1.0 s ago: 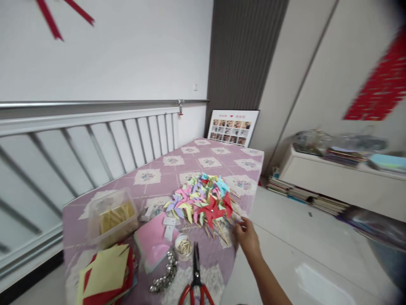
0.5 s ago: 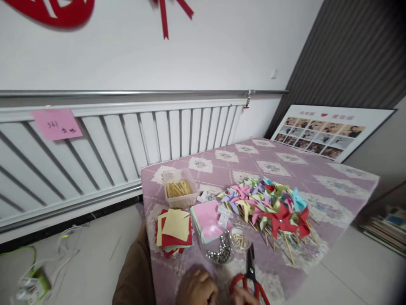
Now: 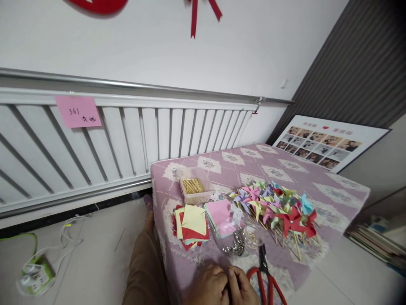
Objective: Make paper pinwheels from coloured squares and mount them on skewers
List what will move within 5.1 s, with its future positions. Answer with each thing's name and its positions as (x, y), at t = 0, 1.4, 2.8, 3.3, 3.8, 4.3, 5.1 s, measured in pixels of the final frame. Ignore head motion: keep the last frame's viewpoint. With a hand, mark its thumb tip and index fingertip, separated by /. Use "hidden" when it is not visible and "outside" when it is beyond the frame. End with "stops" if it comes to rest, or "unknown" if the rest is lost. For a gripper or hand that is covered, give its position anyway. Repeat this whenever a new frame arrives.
pale yellow paper square: (194, 219) (195, 216) (211, 265) (213, 261) (212, 260) (215, 263) (217, 262)
left hand: (226, 294)/(231, 282) (188, 219)/(191, 219) (205, 253)/(204, 256) (211, 260)/(213, 258) (216, 260)/(214, 256) (216, 263)/(215, 262) (221, 268)/(220, 264)

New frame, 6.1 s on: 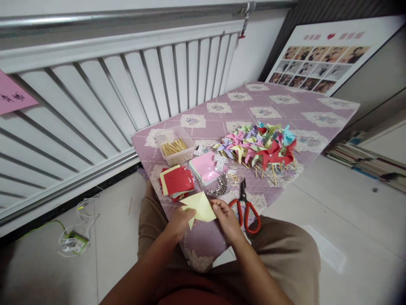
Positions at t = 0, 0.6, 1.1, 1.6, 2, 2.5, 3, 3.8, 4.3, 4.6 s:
pale yellow paper square: (199, 207) (200, 210) (201, 209) (201, 208) (203, 204) (199, 204) (199, 204) (200, 204) (191, 202) (192, 203)
left hand: (197, 211)/(197, 214) (198, 215)/(200, 210) (198, 214)/(199, 210) (198, 212)/(199, 208) (196, 212)/(195, 212) (199, 204)/(200, 205) unknown
right hand: (213, 204)/(210, 203) (201, 209)/(198, 206) (199, 211)/(197, 207) (200, 210)/(198, 204) (203, 203)/(201, 200) (199, 204)/(198, 198) (199, 203)/(199, 198) (200, 203)/(199, 199) (198, 218)/(199, 211) (198, 217)/(197, 214)

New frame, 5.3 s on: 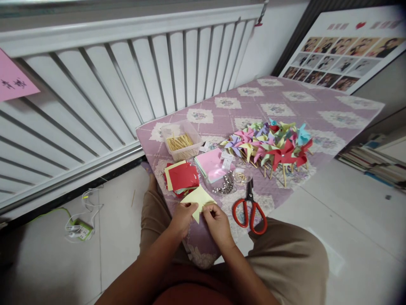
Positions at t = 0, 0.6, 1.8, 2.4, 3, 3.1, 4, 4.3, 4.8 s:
pale yellow paper square: (199, 201) (199, 201) (203, 212) (207, 207) (205, 203) (205, 203) (197, 199) (199, 199) (201, 200)
left hand: (200, 204)/(200, 206) (200, 204)/(201, 207) (197, 213)/(199, 215) (197, 203)/(196, 203) (203, 207)/(203, 203) (204, 204)/(203, 201) unknown
right hand: (204, 207)/(204, 213) (204, 209)/(205, 215) (202, 213)/(200, 210) (202, 210)/(202, 205) (203, 205)/(204, 199) (203, 205)/(203, 200) (205, 219)/(203, 210) (204, 211)/(202, 215) (205, 207)/(205, 216)

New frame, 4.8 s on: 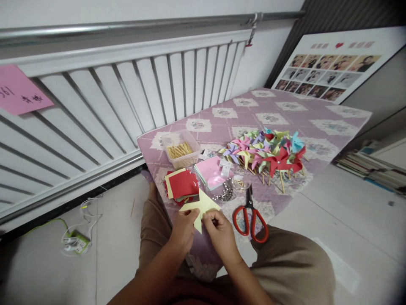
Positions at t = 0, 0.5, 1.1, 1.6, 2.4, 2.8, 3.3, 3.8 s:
pale yellow paper square: (200, 207) (202, 207) (196, 208) (201, 221) stops
right hand: (205, 214)/(205, 223) (206, 214)/(207, 224) (221, 216)/(221, 211) (217, 230)/(209, 226) (205, 221)/(208, 228) stops

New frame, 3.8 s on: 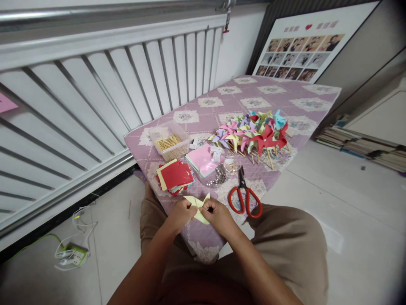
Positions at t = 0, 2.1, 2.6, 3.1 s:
right hand: (202, 208)/(206, 214) (214, 198)/(212, 197) (215, 202)/(213, 201) (213, 202)/(211, 202)

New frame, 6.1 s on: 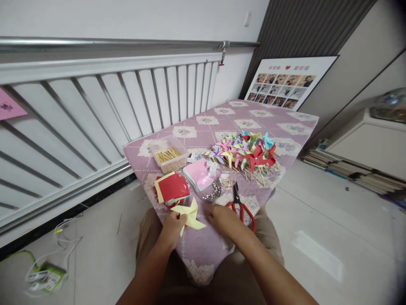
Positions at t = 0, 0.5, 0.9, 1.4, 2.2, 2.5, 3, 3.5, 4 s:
small metal thumbtack: hidden hidden hidden (207, 217) (188, 215) stops
right hand: (211, 215)/(208, 218) (213, 218)/(210, 221) (210, 216)/(209, 221) (207, 213)/(209, 217) (192, 218)/(191, 224) stops

